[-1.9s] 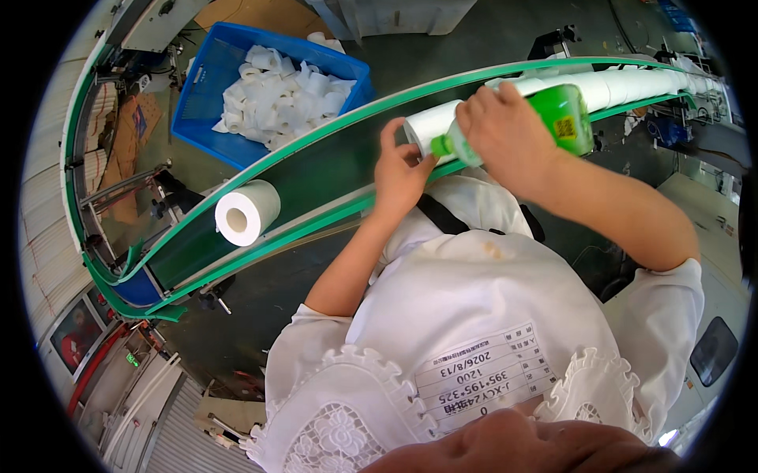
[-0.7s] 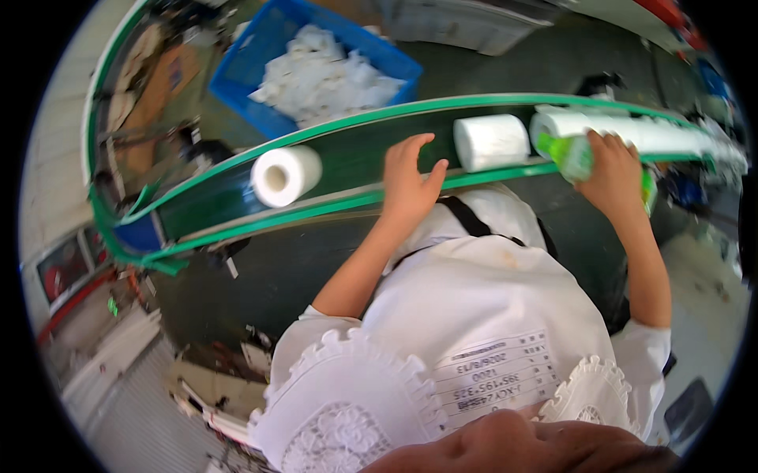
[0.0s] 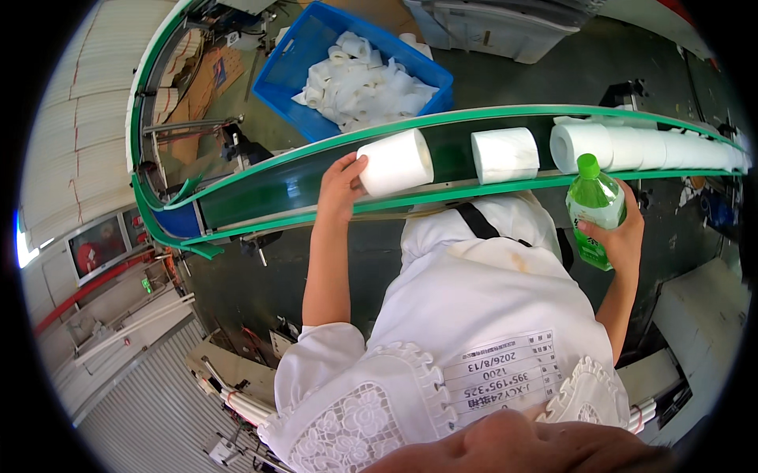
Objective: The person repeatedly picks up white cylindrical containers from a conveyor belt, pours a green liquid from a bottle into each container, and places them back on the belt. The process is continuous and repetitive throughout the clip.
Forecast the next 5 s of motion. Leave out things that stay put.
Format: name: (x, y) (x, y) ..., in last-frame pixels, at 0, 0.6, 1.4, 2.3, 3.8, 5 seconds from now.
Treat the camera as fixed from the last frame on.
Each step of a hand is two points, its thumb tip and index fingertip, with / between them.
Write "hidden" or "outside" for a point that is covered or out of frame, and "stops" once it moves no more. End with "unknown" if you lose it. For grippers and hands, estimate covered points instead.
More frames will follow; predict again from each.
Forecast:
green plastic bottle: (596, 213) (598, 228) (606, 227) (620, 238) (586, 148) (586, 148)
white toilet paper roll: (396, 163) (409, 159) (352, 168) (208, 211) stops
white toilet paper roll: (505, 155) (505, 155) (400, 161) (229, 207) stops
white toilet paper roll: (580, 147) (580, 147) (580, 147) (542, 146) (513, 155) (505, 149)
left hand: (362, 158)/(358, 155) (556, 194)/(565, 185) (441, 184)/(428, 179) (500, 147)/(517, 139) (485, 178)/(502, 167) (480, 166)/(479, 158)
right hand: (585, 225)/(609, 182) (587, 239)/(616, 202) (595, 236)/(625, 205) (606, 244)/(639, 219) (523, 150)/(533, 137) (521, 171)/(526, 166)

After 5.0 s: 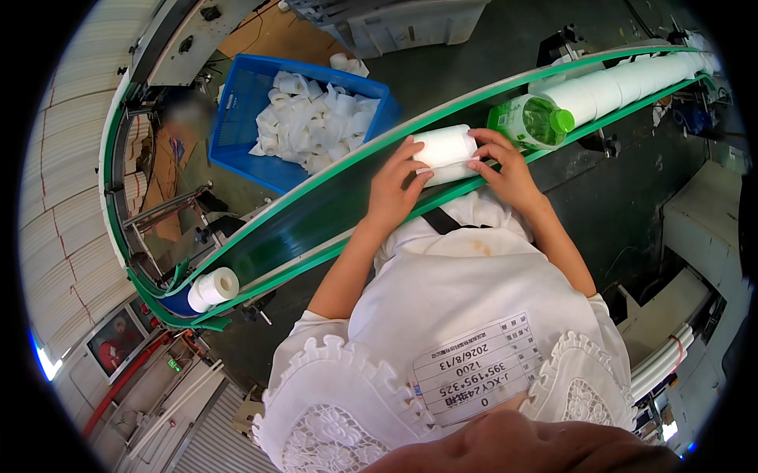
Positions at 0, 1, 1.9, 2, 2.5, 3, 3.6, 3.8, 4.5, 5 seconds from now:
white toilet paper roll: (445, 155) (446, 157) (441, 157) (442, 160) (444, 161) (442, 162) (441, 163) (441, 162) (433, 167) (434, 169)
left hand: (429, 177)/(425, 170) (436, 182)/(454, 159) (451, 209)/(473, 196) (414, 173)/(429, 159) (417, 155)/(420, 137) (444, 153)/(443, 142) (447, 155)/(445, 144) (447, 156)/(445, 145) (430, 167)/(417, 144) (408, 165)/(401, 168)
right hand: (472, 167)/(476, 159) (476, 170)/(471, 137) (461, 174)/(453, 131) (461, 178)/(452, 134) (462, 181)/(454, 138) (452, 188)/(460, 122) (452, 191)/(452, 125) (452, 190)/(449, 127) (452, 155)/(448, 150) (450, 148)/(456, 149)

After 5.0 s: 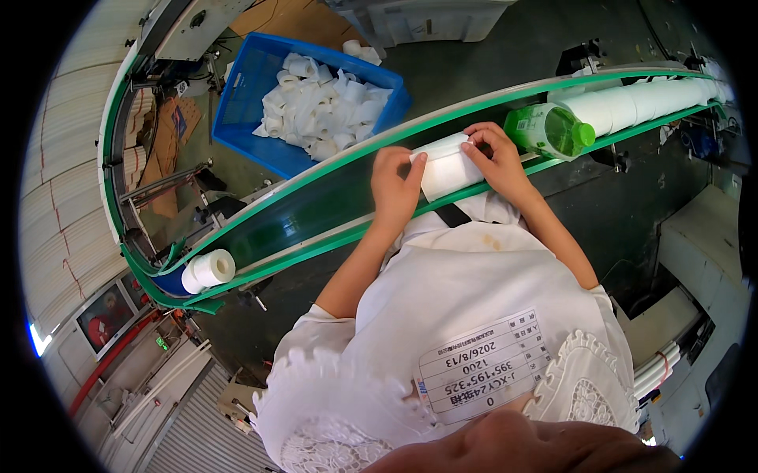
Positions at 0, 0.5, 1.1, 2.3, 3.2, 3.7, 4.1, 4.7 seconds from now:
green plastic bottle: (548, 130) (548, 130) (548, 130) (539, 129) (589, 181) (591, 171) (599, 166) (588, 166)
white toilet paper roll: (449, 167) (446, 166) (445, 166) (430, 163) (483, 155) (480, 151) (477, 149) (469, 149)
left hand: (422, 159)/(414, 161) (421, 161)/(411, 165) (420, 159)/(404, 157) (416, 176)/(414, 158) (472, 158)/(470, 141) (469, 157)/(469, 141) (463, 156)/(462, 139) (446, 154)/(444, 138)
right hand: (466, 147)/(471, 148) (461, 138)/(468, 141) (458, 143)/(471, 144) (529, 154)/(551, 105) (571, 183)/(564, 145) (567, 170)/(559, 135) (581, 166)/(573, 128) (570, 167)/(562, 116)

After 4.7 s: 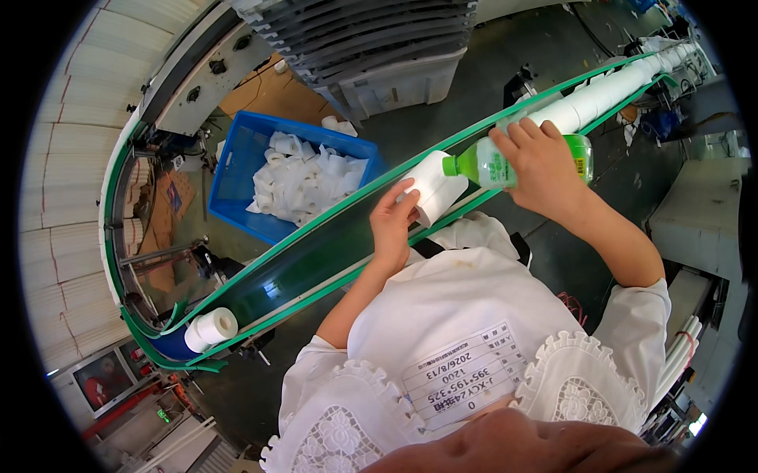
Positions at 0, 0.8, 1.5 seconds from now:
white toilet paper roll: (434, 187) (389, 186) (420, 170)
left hand: (415, 194)/(412, 182) (354, 199)/(353, 182) (416, 200)/(419, 175)
right hand: (519, 176)/(499, 134) (511, 172)/(531, 127) (449, 154)/(438, 140)

